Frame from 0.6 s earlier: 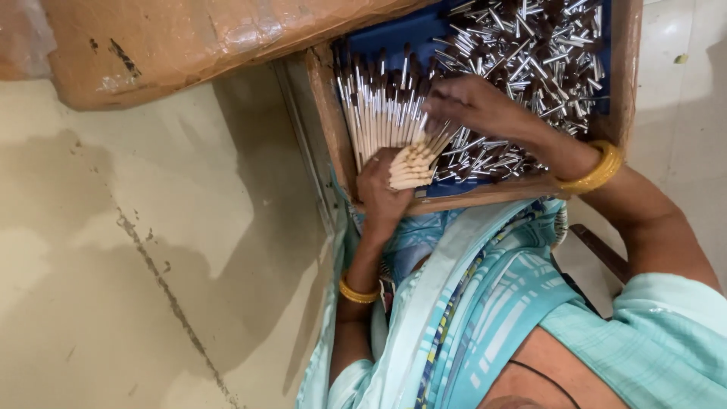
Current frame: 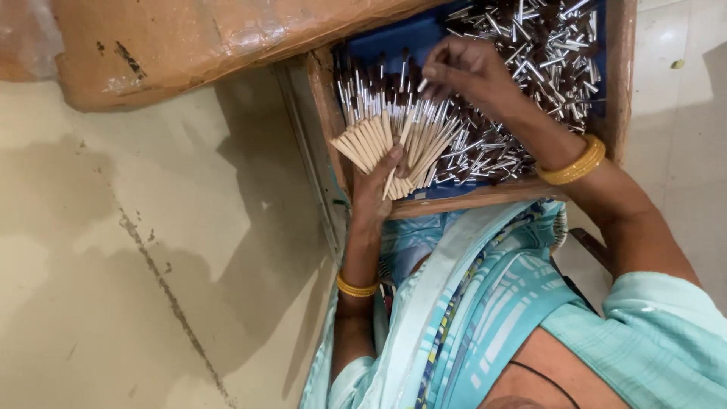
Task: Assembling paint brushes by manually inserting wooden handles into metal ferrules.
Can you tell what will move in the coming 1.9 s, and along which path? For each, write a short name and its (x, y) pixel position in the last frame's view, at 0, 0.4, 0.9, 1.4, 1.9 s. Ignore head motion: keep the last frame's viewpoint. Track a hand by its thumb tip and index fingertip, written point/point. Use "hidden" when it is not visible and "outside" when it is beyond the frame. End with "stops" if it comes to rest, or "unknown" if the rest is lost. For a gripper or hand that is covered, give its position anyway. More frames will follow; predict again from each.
bundle of wooden handles: (370, 149) (394, 158) (380, 164) (370, 151) (402, 166)
metal ferrule with bristles: (424, 83) (432, 110) hidden hidden hidden
single wooden handle: (399, 152) (420, 137) hidden hidden hidden
left hand: (398, 152)/(397, 138) (416, 157)/(406, 140) (395, 166)/(384, 150) (397, 151)/(402, 145) (402, 173)/(396, 151)
right hand: (429, 69)/(426, 67) (433, 99)/(433, 102) (461, 53)/(451, 37) (435, 84)/(432, 87) (432, 91)/(436, 95)

